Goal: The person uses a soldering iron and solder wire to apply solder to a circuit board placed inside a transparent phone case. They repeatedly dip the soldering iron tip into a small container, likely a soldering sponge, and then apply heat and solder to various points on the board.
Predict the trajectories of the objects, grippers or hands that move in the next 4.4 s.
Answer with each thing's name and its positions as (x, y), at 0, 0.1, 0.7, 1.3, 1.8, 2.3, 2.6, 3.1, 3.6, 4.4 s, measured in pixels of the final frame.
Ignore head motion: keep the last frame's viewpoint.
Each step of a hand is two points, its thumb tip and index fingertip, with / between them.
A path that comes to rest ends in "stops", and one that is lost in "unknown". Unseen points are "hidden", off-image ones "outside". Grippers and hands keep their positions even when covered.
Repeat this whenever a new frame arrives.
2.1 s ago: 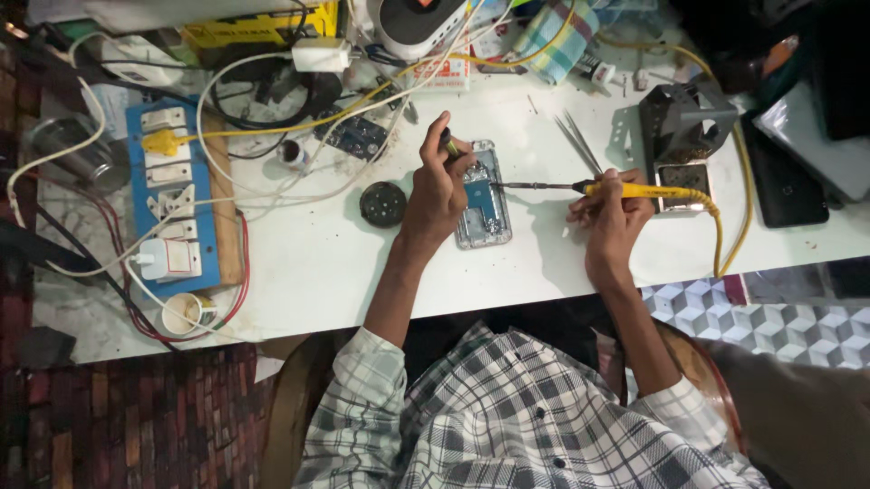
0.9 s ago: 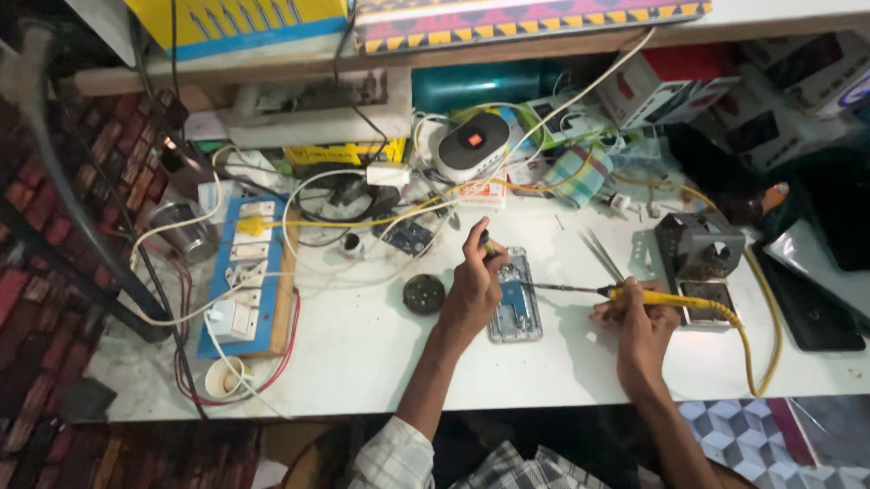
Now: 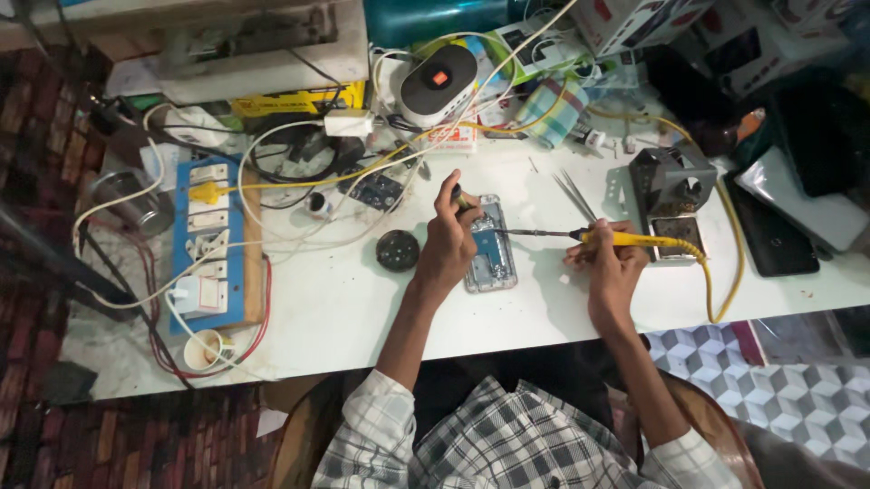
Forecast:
left hand: (471, 213)/(455, 173) (468, 214)/(454, 173) (463, 206)/(441, 168) (459, 211)/(435, 172) (460, 210)/(436, 173) (457, 210)/(435, 173) (464, 219)/(444, 179) (469, 217)/(448, 178) stops
right hand: (604, 222)/(594, 233) (603, 222)/(594, 235) (601, 228)/(592, 239) (624, 228)/(607, 233) (616, 230)/(601, 244) stops

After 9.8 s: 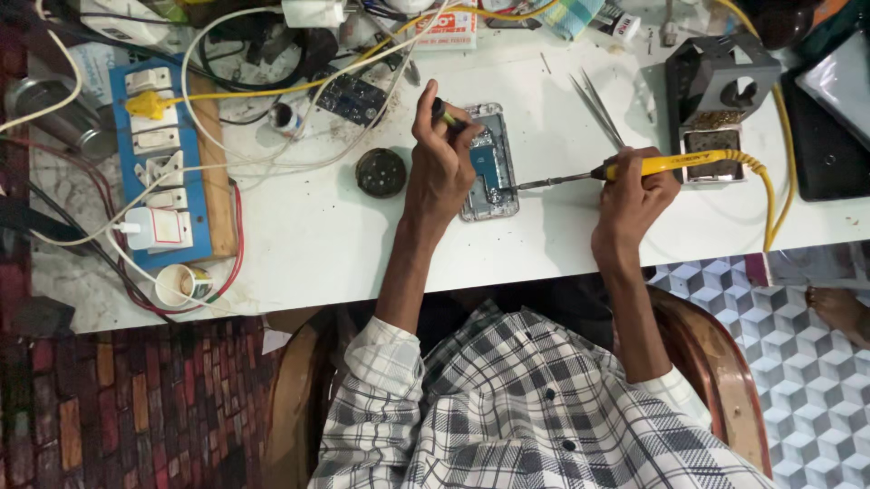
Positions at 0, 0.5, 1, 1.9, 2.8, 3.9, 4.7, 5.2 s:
yellow soldering iron: (627, 168) (630, 165) (629, 167) (617, 160) stops
small black and yellow-green screwdriver: (446, 117) (447, 122) (455, 124) (432, 124) (435, 132) (432, 100) (438, 112) (427, 109)
left hand: (468, 127)/(428, 85) (470, 132)/(428, 92) (481, 133)/(444, 92) (448, 124)/(409, 88) (458, 132)/(426, 100) (445, 101)/(414, 54) (450, 113)/(421, 67) (441, 111)/(406, 68)
right hand: (631, 147)/(616, 166) (638, 143)/(624, 161) (632, 147)/(619, 166) (617, 140)/(604, 159) (611, 143)/(598, 159) (616, 147)/(602, 165) stops

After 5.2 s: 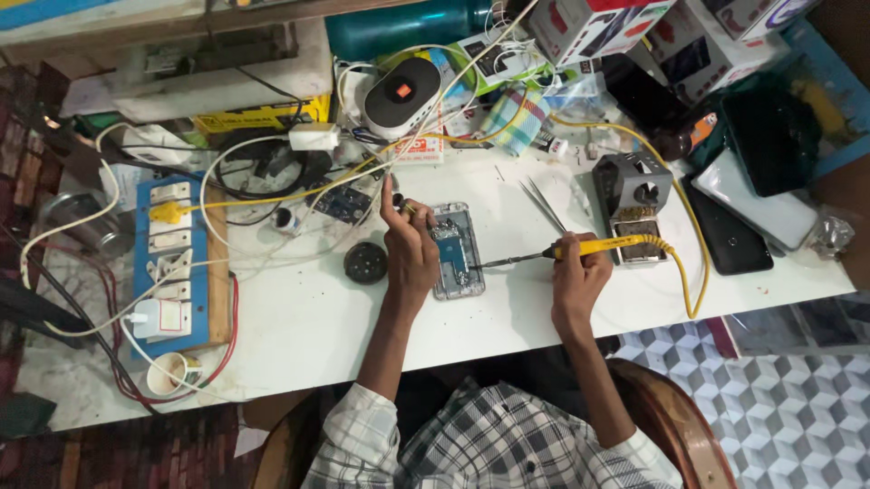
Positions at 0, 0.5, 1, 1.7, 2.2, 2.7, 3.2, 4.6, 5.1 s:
small black and yellow-green screwdriver: (406, 208) (414, 206) (415, 205) (409, 203) (411, 201) (378, 241) (403, 257) (418, 192) (417, 196)
left hand: (418, 209)/(388, 176) (428, 209)/(396, 175) (433, 212)/(396, 177) (426, 209)/(391, 176) (429, 206)/(393, 174) (399, 239)/(351, 220) (422, 259)/(387, 237) (434, 195)/(410, 166) (430, 200)/(407, 169)
right hand: (573, 234)/(563, 247) (583, 232)/(574, 246) (576, 230)/(565, 247) (583, 229)/(571, 244) (578, 227)/(567, 245) (577, 229)/(565, 243) (587, 223)/(575, 236) (593, 231)/(582, 242) (592, 231)/(579, 243)

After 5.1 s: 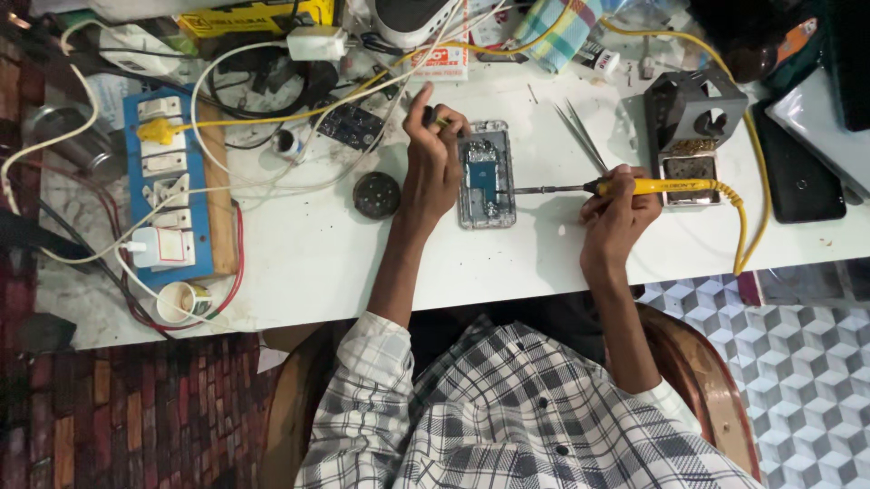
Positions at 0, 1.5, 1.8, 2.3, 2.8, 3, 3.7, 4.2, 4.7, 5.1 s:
yellow soldering iron: (618, 186) (617, 183) (618, 184) (619, 184) (624, 183) (626, 184) (621, 165) (614, 167) (613, 170) (609, 181)
small black and yellow-green screwdriver: (436, 121) (437, 128) (433, 126) (434, 128) (448, 124) (445, 127) (443, 136) (445, 137) (438, 132) (433, 138)
left hand: (450, 125)/(426, 88) (454, 135)/(430, 103) (448, 131)/(427, 99) (452, 135)/(430, 101) (472, 137)/(438, 93) (471, 138)/(440, 97) (463, 142)/(429, 109) (465, 140)/(455, 128) (462, 140)/(427, 106) (454, 145)/(424, 111)
right hand: (630, 167)/(613, 179) (629, 162)/(611, 176) (628, 163)/(608, 177) (630, 164)/(610, 179) (637, 162)/(617, 178) (637, 163)/(619, 177) (631, 145)/(606, 157) (620, 145)/(597, 160) (621, 148)/(598, 166) (616, 158)/(596, 170)

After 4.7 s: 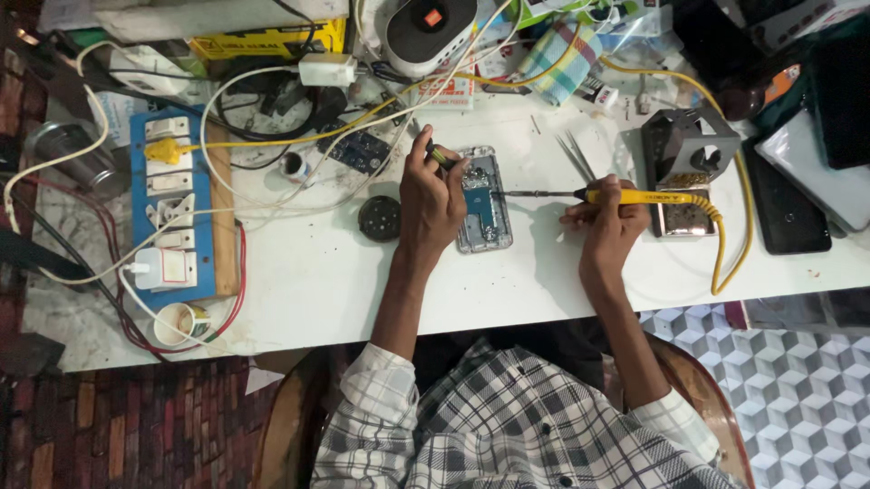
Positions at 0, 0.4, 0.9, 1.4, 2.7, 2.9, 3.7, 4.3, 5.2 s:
yellow soldering iron: (608, 197) (604, 207) (612, 202) (604, 194) (608, 208) (611, 210) (633, 219) (619, 226) (622, 229)
right hand: (615, 176)/(593, 192) (611, 185)/(591, 196) (623, 177)/(602, 192) (611, 171)/(586, 184) (613, 189)/(598, 207) (619, 190)/(604, 208) (646, 200)/(626, 212) (625, 206)/(611, 216) (625, 207)/(615, 219)

